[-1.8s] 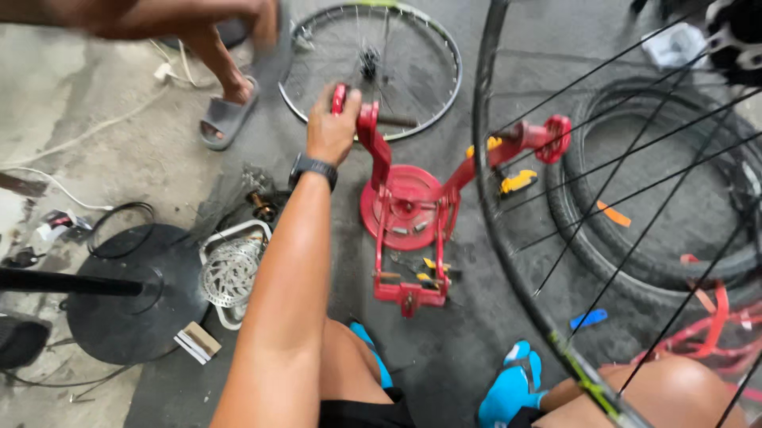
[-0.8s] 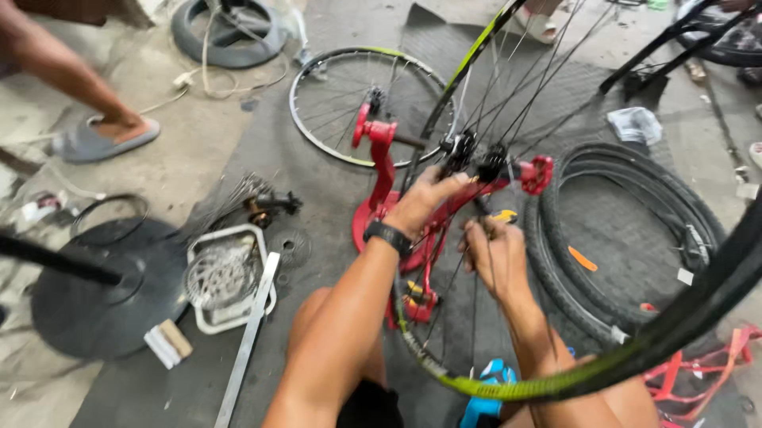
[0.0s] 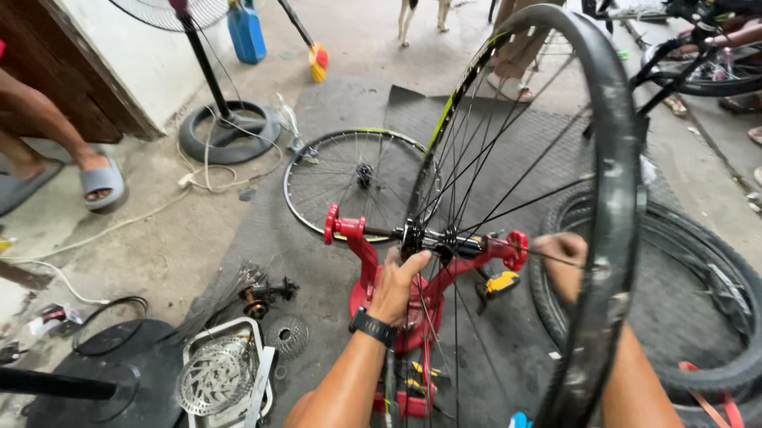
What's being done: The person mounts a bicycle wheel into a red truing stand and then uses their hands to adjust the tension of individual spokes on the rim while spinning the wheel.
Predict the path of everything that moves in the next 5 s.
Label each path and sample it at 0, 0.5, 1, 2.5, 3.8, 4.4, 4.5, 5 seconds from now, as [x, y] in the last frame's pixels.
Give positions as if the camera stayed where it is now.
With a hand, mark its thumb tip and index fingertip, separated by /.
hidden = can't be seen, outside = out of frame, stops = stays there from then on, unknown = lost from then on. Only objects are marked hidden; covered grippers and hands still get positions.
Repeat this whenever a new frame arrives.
left hand: [422, 253]/[420, 247] [413, 252]/[414, 255] [414, 251]/[417, 258] [407, 247]/[414, 250] [420, 246]/[421, 258] [427, 250]/[433, 256] [427, 250]/[433, 255] [429, 246]/[438, 247]
right hand: [540, 248]/[534, 250] [520, 246]/[510, 252] [570, 228]/[565, 231] [618, 210]/[576, 213] [631, 210]/[587, 217] [518, 240]/[532, 202] [500, 249]/[514, 203] [455, 241]/[456, 220]

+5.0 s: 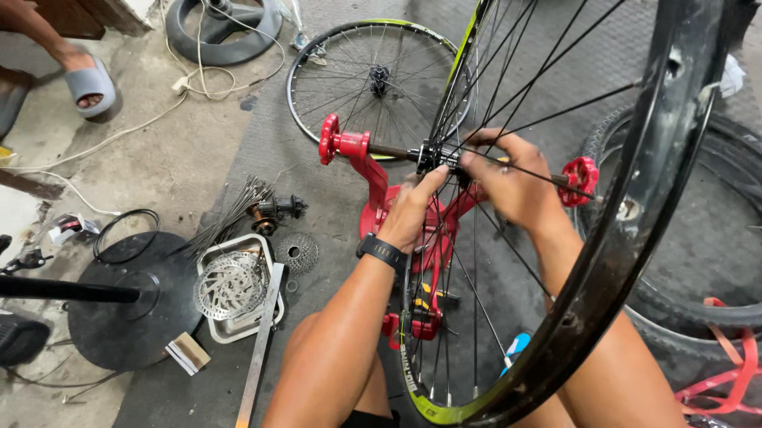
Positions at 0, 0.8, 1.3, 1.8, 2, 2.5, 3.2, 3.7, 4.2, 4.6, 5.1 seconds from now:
left hand: [440, 168]/[451, 170] [289, 121]/[317, 140] [289, 125]/[321, 137] [329, 119]/[344, 126] [324, 119]/[340, 139] [317, 121]/[337, 133] [306, 111]/[329, 143] [325, 117]/[329, 122] [444, 176]/[436, 169] [427, 166]/[422, 166] [426, 168]/[423, 175]
right hand: [471, 163]/[476, 138] [492, 139]/[485, 144] [491, 137]/[484, 142] [491, 136]/[485, 144] [489, 137]/[483, 146] [490, 138]/[483, 147] [492, 122]/[488, 133] [486, 125]/[482, 134] [466, 129]/[473, 123] [581, 150]/[574, 131] [587, 172]/[559, 181]

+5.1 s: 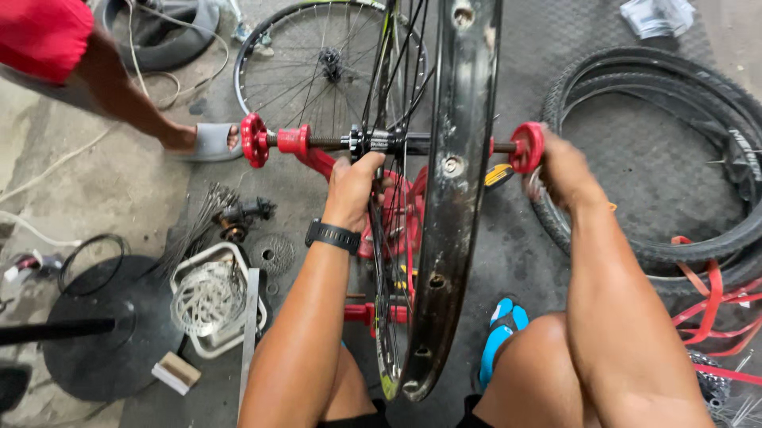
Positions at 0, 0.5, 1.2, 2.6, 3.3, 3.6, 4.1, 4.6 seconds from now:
black bicycle wheel with green markings: [414, 145] [416, 137] [412, 143] [425, 175] stops
left hand: [377, 155]/[376, 162] [377, 144]/[376, 151] [374, 149]/[372, 151] [255, 125]/[267, 137] [248, 125]/[272, 137] [257, 123]/[280, 148] [253, 133]/[277, 135] [248, 130]/[268, 130]
right hand: [537, 136]/[513, 148] [563, 112]/[532, 138] [556, 111]/[521, 143] [534, 145]/[525, 146] [532, 144]/[517, 153] [532, 146]/[521, 150] [538, 123]/[525, 157] [542, 125]/[518, 156]

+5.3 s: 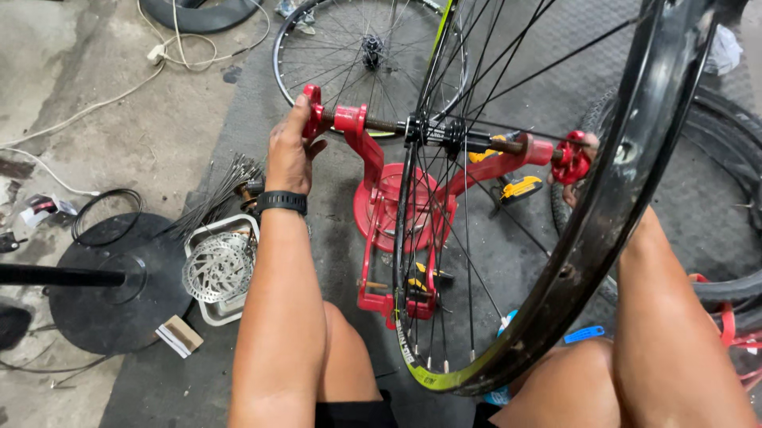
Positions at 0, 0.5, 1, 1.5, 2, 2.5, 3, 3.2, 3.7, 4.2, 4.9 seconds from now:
black bicycle wheel with green markings: [464, 137] [464, 137] [464, 137] [464, 137] [464, 137] [464, 137] [464, 137] [464, 137] [464, 137] [489, 186] [476, 187]
left hand: [297, 101]/[312, 109] [325, 118]/[333, 123] [352, 200]/[338, 186] [364, 236]/[371, 252] [357, 239]/[358, 240] [356, 239]/[371, 249] [367, 246]/[378, 257] [369, 245]/[369, 257] [365, 250]/[359, 258] [494, 292]/[489, 257] [433, 324]/[431, 298]
right hand: [588, 138]/[562, 170] [562, 172]/[537, 195] [446, 254]/[439, 259] [441, 268]/[431, 271] [426, 288]/[424, 281] [422, 282]/[421, 273] [427, 275]/[426, 271] [428, 281]/[428, 283] [427, 295]/[424, 296] [444, 317]/[441, 320] [432, 326]/[435, 327]

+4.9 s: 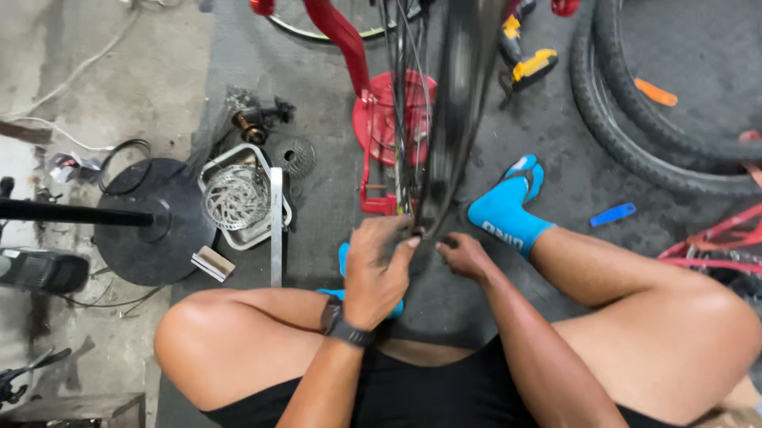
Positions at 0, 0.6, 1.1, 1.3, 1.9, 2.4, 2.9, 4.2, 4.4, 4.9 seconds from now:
black bicycle wheel with green markings: [446, 77] [417, 98] [432, 106] [442, 106] [395, 103] [443, 123] [414, 120] [380, 130] [396, 134] [372, 124]
round metal spoke wrench: hidden hidden hidden hidden [437, 203] hidden hidden hidden hidden [416, 190]
left hand: [410, 240]/[405, 214] [396, 237]/[382, 201] [393, 229]/[397, 210] [394, 228]/[394, 201] [409, 218]/[393, 193] [407, 229]/[395, 182] [410, 220]/[397, 187] [411, 217]/[399, 206] [405, 224]/[392, 212] [426, 222]/[410, 204]
right hand: [438, 243]/[442, 244] [443, 248]/[442, 251] [444, 266]/[443, 264] [445, 264]/[443, 258] [433, 201]/[430, 196] [422, 202]/[417, 196] [420, 186]/[414, 174] [413, 187]/[405, 180] [410, 187]/[404, 177] [421, 192]/[418, 182]

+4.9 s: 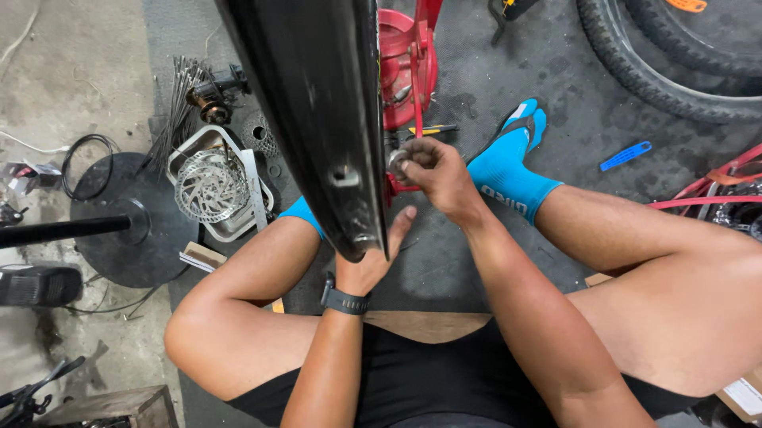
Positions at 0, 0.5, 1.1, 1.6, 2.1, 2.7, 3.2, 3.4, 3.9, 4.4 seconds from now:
black bicycle wheel with green markings: [327, 101] [312, 103] [299, 100] [284, 101] [286, 107] [281, 107] [310, 106] [315, 108] [321, 111] [480, 102]
round metal spoke wrench: [399, 163] [402, 166] [403, 168] [408, 167] [406, 171] [405, 171] [386, 170] stops
left hand: [413, 212]/[392, 190] [404, 207]/[381, 166] [408, 216]/[387, 198] [403, 213]/[371, 187] [410, 210]/[381, 179] [399, 198]/[375, 170] [403, 200]/[395, 185] [401, 199]/[396, 187] [402, 199]/[391, 188] [404, 207]/[367, 175]
right hand: [405, 165]/[400, 152] [405, 170]/[395, 156] [404, 170]/[398, 159] [410, 170]/[401, 160] [404, 170]/[400, 162] [404, 171]/[399, 161] [389, 172]/[380, 160] [387, 174]/[379, 162] [387, 173]/[380, 160] [393, 170]/[385, 156]

